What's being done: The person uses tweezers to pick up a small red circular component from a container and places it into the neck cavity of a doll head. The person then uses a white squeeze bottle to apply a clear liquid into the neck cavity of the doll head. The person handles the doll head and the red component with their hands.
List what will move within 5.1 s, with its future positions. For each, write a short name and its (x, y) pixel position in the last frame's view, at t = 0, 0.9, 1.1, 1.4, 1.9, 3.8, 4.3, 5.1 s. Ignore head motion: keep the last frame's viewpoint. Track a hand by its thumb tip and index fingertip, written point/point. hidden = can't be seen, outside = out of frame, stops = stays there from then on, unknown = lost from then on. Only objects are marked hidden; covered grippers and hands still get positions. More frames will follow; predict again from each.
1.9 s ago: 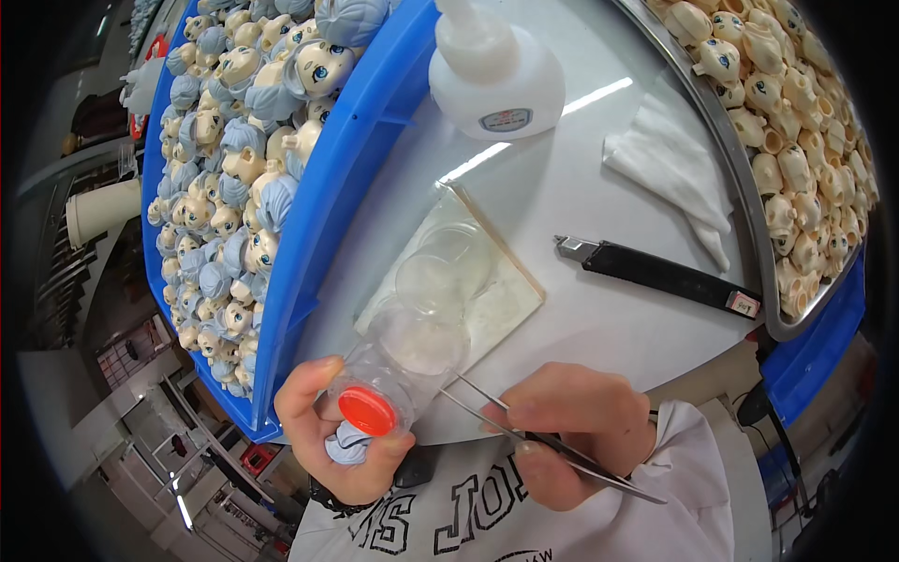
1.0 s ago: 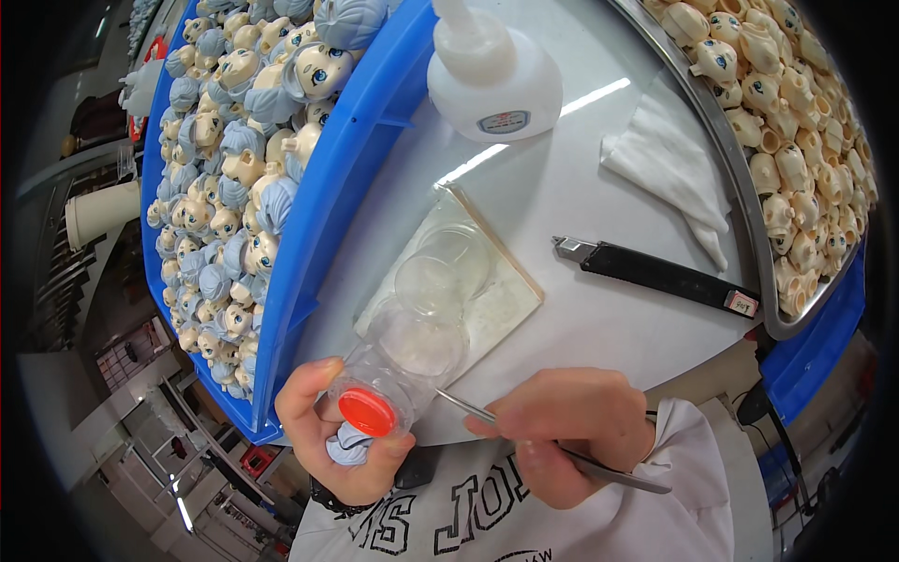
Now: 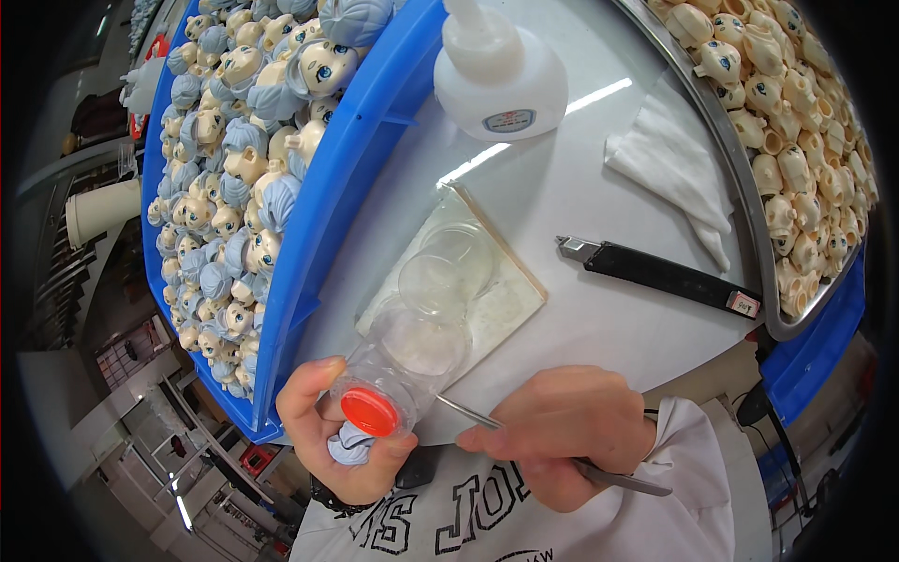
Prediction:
metal tweezers: (553, 452) (547, 458) (547, 459) (556, 456) (562, 448) (557, 440) (591, 419) (592, 453)
clear plastic bottle stand with red cap: (392, 378) (391, 377) (391, 378) (394, 377) (396, 376) (409, 372) (434, 371) (414, 390)
doll head piece with light blue hair: (350, 445) (349, 443) (350, 444) (351, 443) (351, 444) (364, 438) (410, 428) (391, 435)
left hand: (409, 437)/(315, 359) (408, 437)/(317, 356) (407, 439)/(315, 360) (409, 439)/(314, 358) (409, 438)/(317, 359) (436, 438)/(350, 349) (468, 417)/(376, 341) (428, 429)/(368, 363)
right hand: (516, 450)/(490, 429) (517, 449)/(480, 441) (523, 447)/(476, 442) (528, 449)/(493, 451) (537, 455)/(521, 461) (534, 457)/(502, 439) (607, 503)/(617, 376) (555, 519)/(615, 296)

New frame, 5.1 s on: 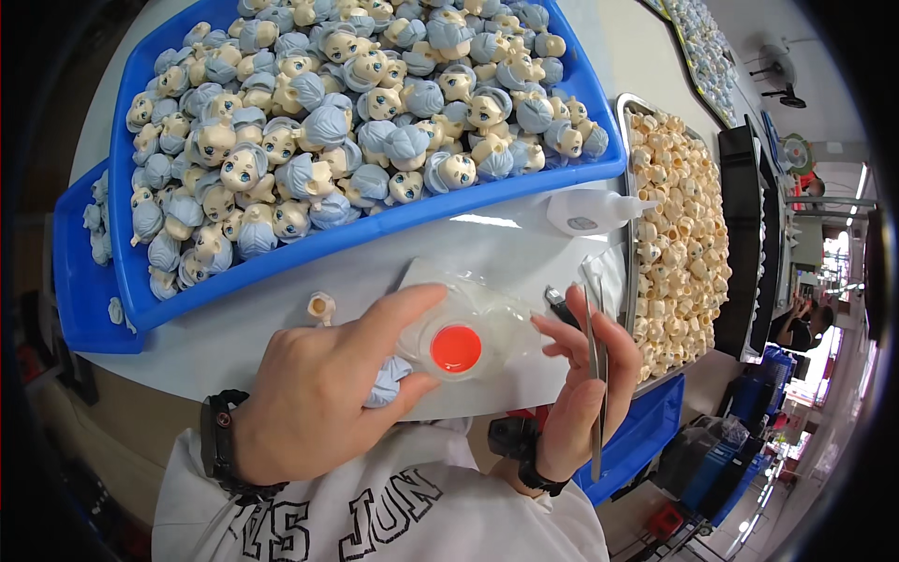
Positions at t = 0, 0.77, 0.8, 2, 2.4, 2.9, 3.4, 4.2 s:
metal tweezers: (598, 372) (556, 434) (552, 433) (557, 418) (531, 444) (524, 435) stops
clear plastic bottle stand with red cap: (452, 337) (476, 332) (475, 332) (478, 341) stops
doll head piece with light blue hair: (386, 382) (422, 387) stops
left hand: (418, 385)/(432, 300) (453, 386)/(469, 291) (451, 386)/(468, 290) (454, 392)/(462, 304) stops
right hand: (605, 393)/(604, 309) (560, 454)/(556, 409) (556, 452)/(553, 408) (574, 442)/(563, 402) (541, 466)/(551, 438) (532, 454)/(511, 430) (527, 460)/(513, 427) (539, 459)/(513, 426)

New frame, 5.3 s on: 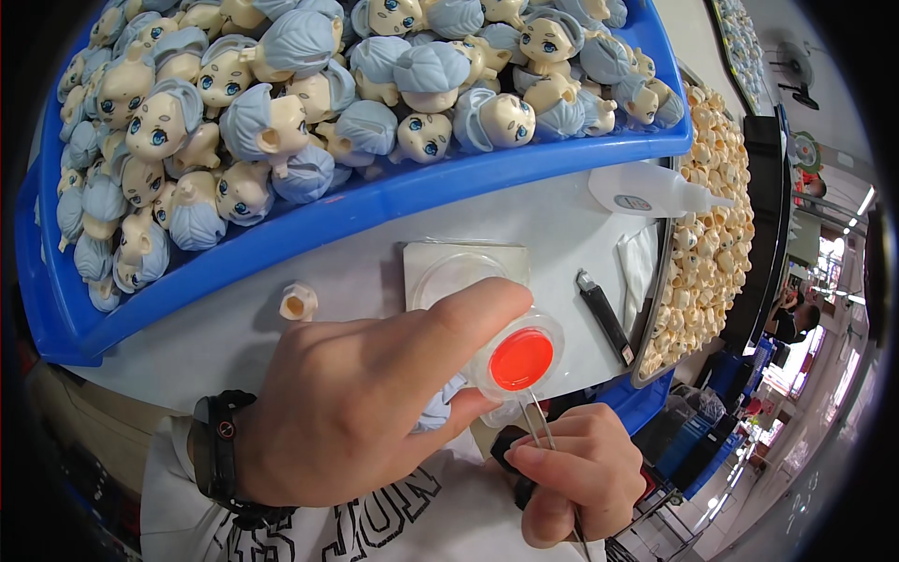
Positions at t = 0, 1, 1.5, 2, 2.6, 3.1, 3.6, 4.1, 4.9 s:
metal tweezers: (551, 461) (556, 467) (555, 469) (554, 468) (550, 466) (588, 466) (555, 463) (563, 459) (562, 452)
right hand: (556, 466)/(528, 455) (553, 471)/(538, 462) (552, 472)/(548, 469) (541, 461)/(531, 469) (539, 457)/(526, 464) (573, 480)/(579, 467) (547, 455)/(540, 460) (551, 465)/(566, 452) (536, 463)/(571, 446)

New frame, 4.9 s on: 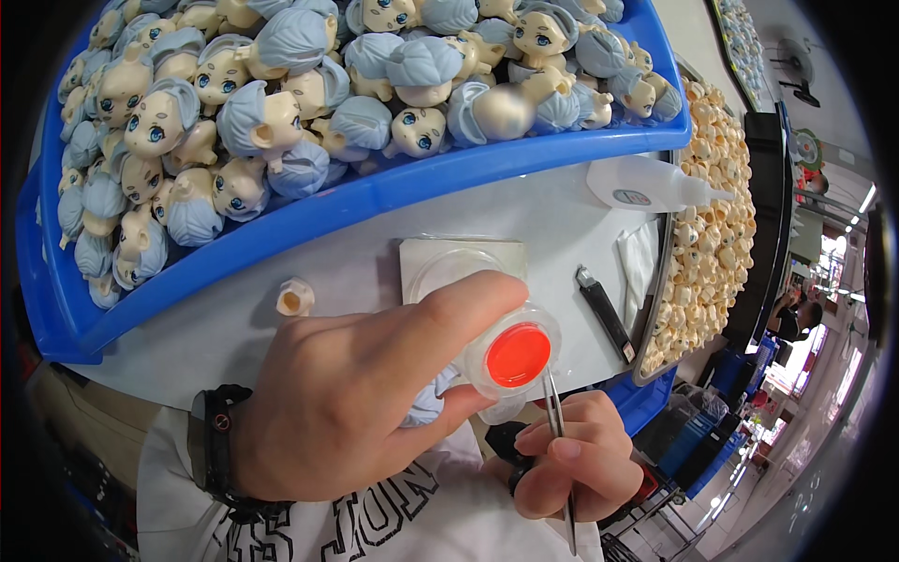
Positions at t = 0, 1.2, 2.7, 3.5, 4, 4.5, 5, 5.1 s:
metal tweezers: (562, 450) (565, 448) (573, 435) (577, 445) (578, 447) (579, 453) (582, 455) (587, 456)
clear plastic bottle stand with red cap: (508, 346) (511, 337) (503, 343) (503, 357) (506, 363) stops
doll head piece with light blue hair: (428, 399) (428, 439) (429, 396) (413, 398) (426, 410) (433, 410) stops
left hand: (469, 402)/(491, 298) (495, 431)/(516, 337) (479, 401)/(482, 287) (459, 413)/(490, 313) (480, 417)/(508, 322) (480, 412)/(503, 317) (474, 409)/(505, 315) (472, 408)/(504, 315)
right hand: (535, 461)/(571, 443) (548, 463)/(567, 442) (531, 439)/(548, 432) (556, 443)/(566, 440) (566, 447)/(575, 451) (570, 460)/(586, 453) (575, 472)/(589, 459) (581, 474)/(594, 458)

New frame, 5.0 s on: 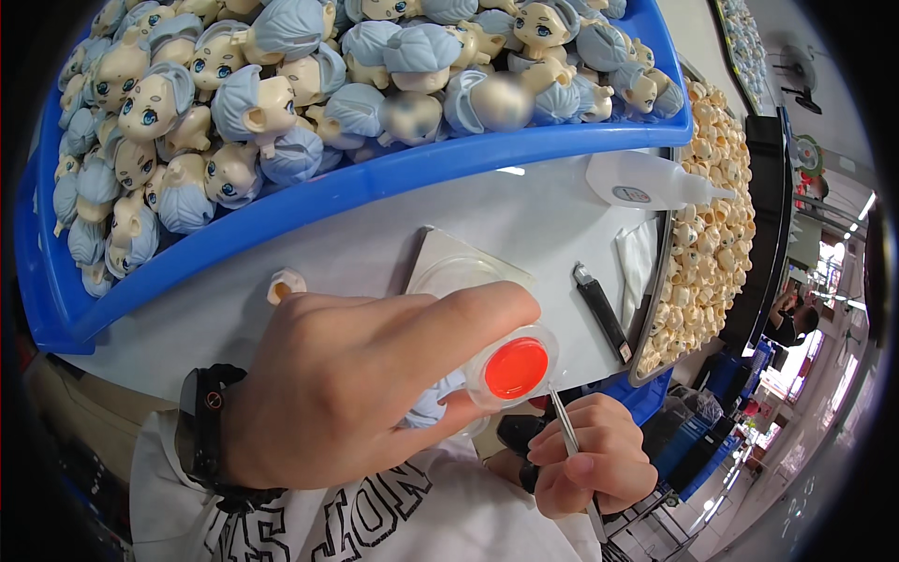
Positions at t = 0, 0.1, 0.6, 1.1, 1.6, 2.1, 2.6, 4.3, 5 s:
right hand: (568, 473)/(583, 459) (575, 475)/(588, 458) (551, 439)/(565, 448) (542, 436)/(553, 446) (542, 439)/(549, 448) (574, 481)/(592, 461) (564, 461)/(553, 445) (527, 440)/(540, 446) (530, 441)/(540, 444)

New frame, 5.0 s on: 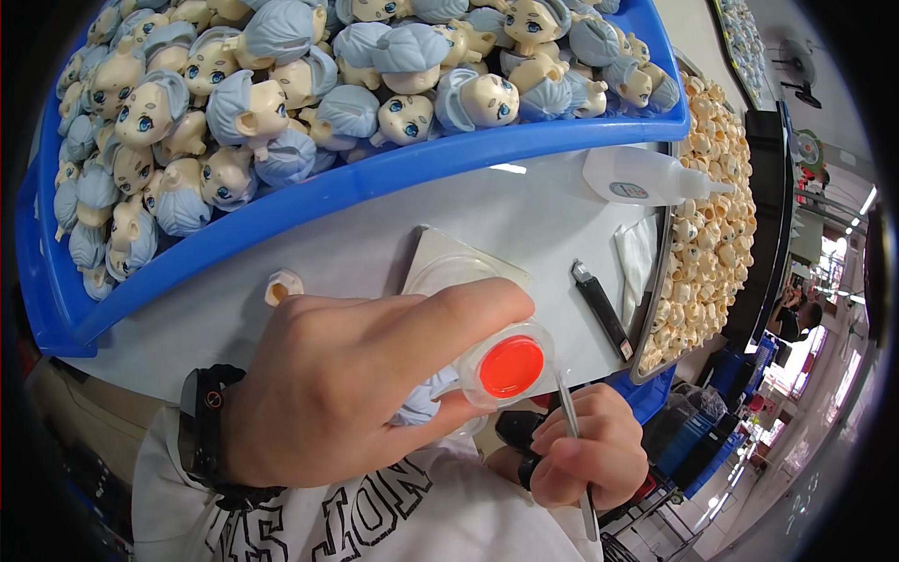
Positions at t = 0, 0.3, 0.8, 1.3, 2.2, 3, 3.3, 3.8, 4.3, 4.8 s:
metal tweezers: (576, 447) (577, 447) (588, 439) (587, 428) (582, 424) (593, 443) (585, 449) stops
doll head piece with light blue hair: (421, 400) (422, 399) (425, 400) (425, 400) (422, 400) (415, 439) (412, 436) (411, 436) (408, 437) (404, 440)
left hand: (467, 409)/(494, 312) (468, 408)/(495, 314) (466, 409)/(494, 313) (469, 409)/(496, 311) (472, 409)/(497, 310) (479, 429)/(507, 333) (471, 428)/(500, 346) (471, 425)/(497, 345) (474, 424)/(503, 348) (478, 428)/(508, 347)
right hand: (531, 440)/(541, 442) (534, 435)/(544, 442) (548, 424)/(564, 436) (545, 426)/(565, 432) (541, 422)/(552, 426) (574, 444)/(592, 450) (570, 451)/(584, 452) (564, 446)/(581, 448) stops

